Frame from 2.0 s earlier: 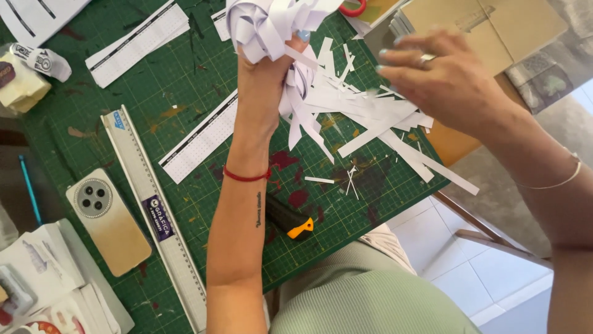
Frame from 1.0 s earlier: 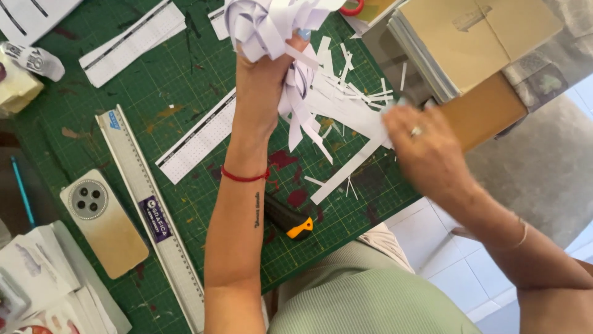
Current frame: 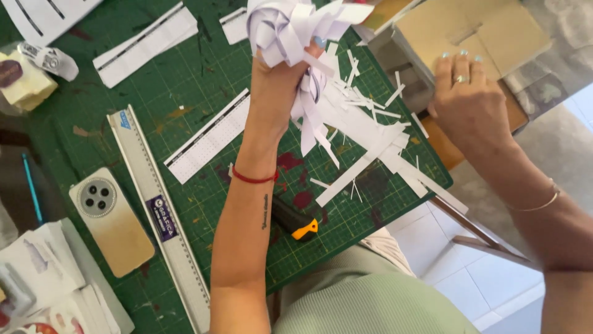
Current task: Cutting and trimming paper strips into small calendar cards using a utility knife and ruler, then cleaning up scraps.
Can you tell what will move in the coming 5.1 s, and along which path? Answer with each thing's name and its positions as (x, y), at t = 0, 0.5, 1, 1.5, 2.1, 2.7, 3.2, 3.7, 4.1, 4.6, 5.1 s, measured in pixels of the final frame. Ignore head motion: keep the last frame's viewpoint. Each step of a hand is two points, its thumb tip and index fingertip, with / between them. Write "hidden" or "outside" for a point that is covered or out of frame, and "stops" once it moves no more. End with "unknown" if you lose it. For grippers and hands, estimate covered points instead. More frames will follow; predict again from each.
bundle of white paper strips: (296, 51) (301, 52) (243, 49) (243, 49) (230, 53) (232, 53) (236, 55) (241, 54) (245, 56) (239, 55) (237, 58)
pile of small white paper scraps: (369, 130) (369, 130) (340, 107) (349, 112) (325, 105) (329, 112) (317, 105) (323, 104) (329, 107) (321, 105) (333, 108)
left hand: (317, 46)/(308, 61) (322, 49)/(311, 57) (277, 33)/(279, 19) (269, 29)/(269, 15) (256, 28)/(254, 13) (256, 28)/(260, 8) (260, 32)/(267, 24) (270, 29)/(279, 29) (274, 30)/(282, 26) (267, 29)/(274, 22) (267, 39)/(275, 16)
right hand: (453, 86)/(448, 59) (430, 80)/(429, 68) (335, 146)/(347, 87) (396, 194)/(396, 130) (338, 150)/(340, 75) (316, 89)/(310, 58) (325, 115)/(321, 81) (334, 108)/(341, 71) (336, 90)/(351, 49) (344, 116)/(343, 84) (357, 146)/(365, 96)

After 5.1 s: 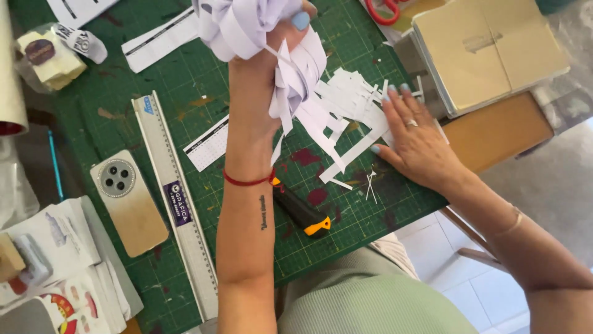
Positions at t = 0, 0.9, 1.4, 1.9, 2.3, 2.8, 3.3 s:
bundle of white paper strips: (269, 48) (270, 51) (297, 67) (338, 77) (336, 75) (339, 73) (334, 59)
pile of small white paper scraps: (359, 104) (350, 93) (352, 97) (423, 158) stops
left hand: (301, 31)/(310, 9) (301, 30)/(306, 26) (320, 67)/(319, 48) (348, 67)/(345, 69) (353, 67)/(356, 55) (348, 64)/(350, 56) (347, 59)/(345, 43)
right hand: (374, 146)/(385, 96) (341, 99)/(340, 78) (359, 92)/(349, 87) (361, 67)/(347, 53) (352, 64)/(349, 58) (365, 71)/(364, 32) (366, 67)/(359, 33)

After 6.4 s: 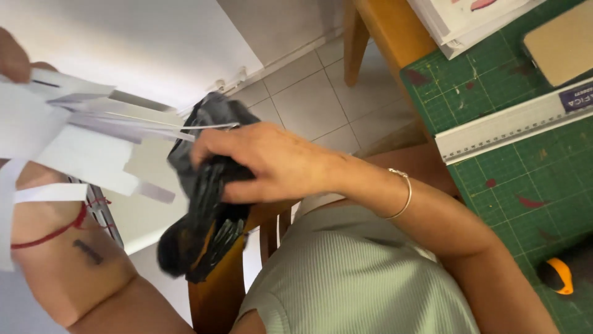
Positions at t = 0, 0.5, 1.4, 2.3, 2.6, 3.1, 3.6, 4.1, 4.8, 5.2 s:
bundle of white paper strips: hidden (223, 158) (275, 175) (247, 168) hidden hidden hidden hidden hidden hidden
black plastic bag: (208, 190) (286, 162) (266, 169) (249, 210) stops
right hand: (220, 191)/(201, 172) (299, 72)/(286, 110) (319, 98)/(303, 79) (303, 161)/(301, 113) (418, 213)/(399, 183) outside outside outside outside outside

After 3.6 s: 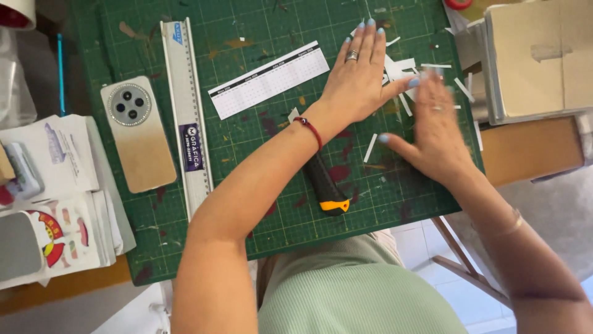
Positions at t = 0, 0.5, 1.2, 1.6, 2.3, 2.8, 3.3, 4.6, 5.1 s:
pile of small white paper scraps: (404, 76) (416, 103) (424, 120) (428, 123) (422, 116) (422, 116) (422, 116) (391, 57) (391, 61)
left hand: (409, 84)/(381, 33) (420, 124)/(420, 83) (427, 110)/(426, 71) (423, 123)/(428, 86) (419, 126)/(423, 81) (397, 149)/(412, 87) (386, 150)/(393, 85) (243, 208)/(231, 147) (278, 243)/(276, 184)
right hand: (385, 132)/(421, 73) (410, 137)/(430, 96) (466, 127)/(467, 109) (478, 108)/(469, 92) (485, 102)/(487, 110) (475, 155)/(477, 140) (435, 138)/(456, 91) (387, 76)/(405, 30) (352, 158)/(347, 112)

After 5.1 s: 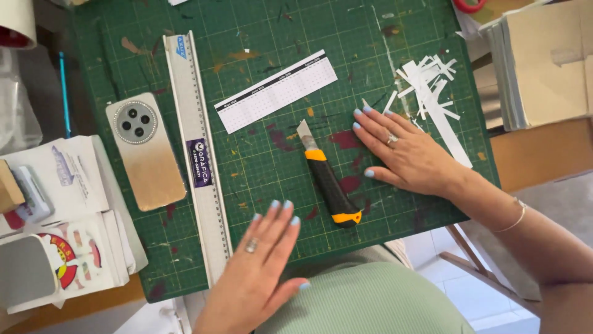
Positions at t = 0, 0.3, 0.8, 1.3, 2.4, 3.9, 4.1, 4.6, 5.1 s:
pile of small white paper scraps: (428, 91) (428, 91) (428, 91) (428, 91) (428, 91) (428, 91) (428, 91) (428, 91) (433, 80)
stack of printed calendar strips: (276, 92) (276, 92) (276, 92) (276, 92) (276, 92) (280, 85) (280, 84) (289, 86) (304, 96)
left hand: (311, 281)/(298, 222) (330, 288)/(326, 232) (333, 285)/(332, 232) (296, 252)/(277, 207) (264, 180)/(249, 141) (280, 115)/(274, 104) (278, 111)/(274, 103) (287, 102)/(277, 58) (275, 103)/(287, 107)
right hand: (368, 174)/(355, 128) (471, 86)/(534, 34) (511, 91)/(516, 48) (340, 194)/(357, 133) (356, 83)/(345, 64) (318, 70)/(302, 50) (319, 71)/(302, 51) (326, 77)/(322, 69) (358, 102)/(361, 58)

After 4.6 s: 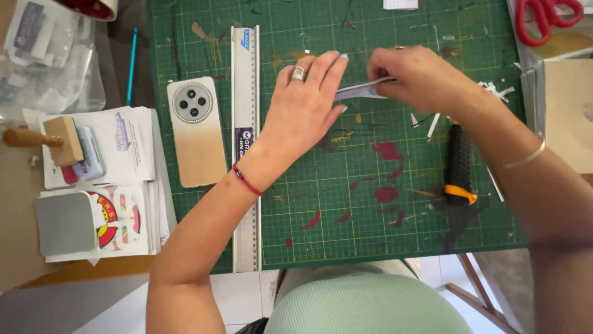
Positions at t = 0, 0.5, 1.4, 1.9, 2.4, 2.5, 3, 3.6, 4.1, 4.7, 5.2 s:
stack of printed calendar strips: (345, 93) (357, 105) (355, 107) (361, 105) (363, 106) (363, 107) (362, 109) (347, 132) (346, 134) (345, 137) (345, 141)
left hand: (340, 107)/(343, 65) (328, 107)/(339, 113) (329, 106)/(340, 110) (334, 105)/(346, 109) (341, 104)/(349, 111) (342, 105)/(349, 110) (344, 112)/(349, 113) (305, 129)/(294, 134) (264, 128)/(240, 129) (265, 153)/(223, 121) (269, 153)/(230, 168)
right hand: (381, 90)/(379, 82) (407, 119)/(419, 77) (422, 147)/(439, 100) (437, 124)/(439, 97) (417, 106)/(413, 96) (417, 106)/(412, 95) (417, 112)/(413, 104) (410, 125)/(407, 130) (409, 128)/(408, 133) (409, 128)/(408, 136) (409, 131)/(408, 140)

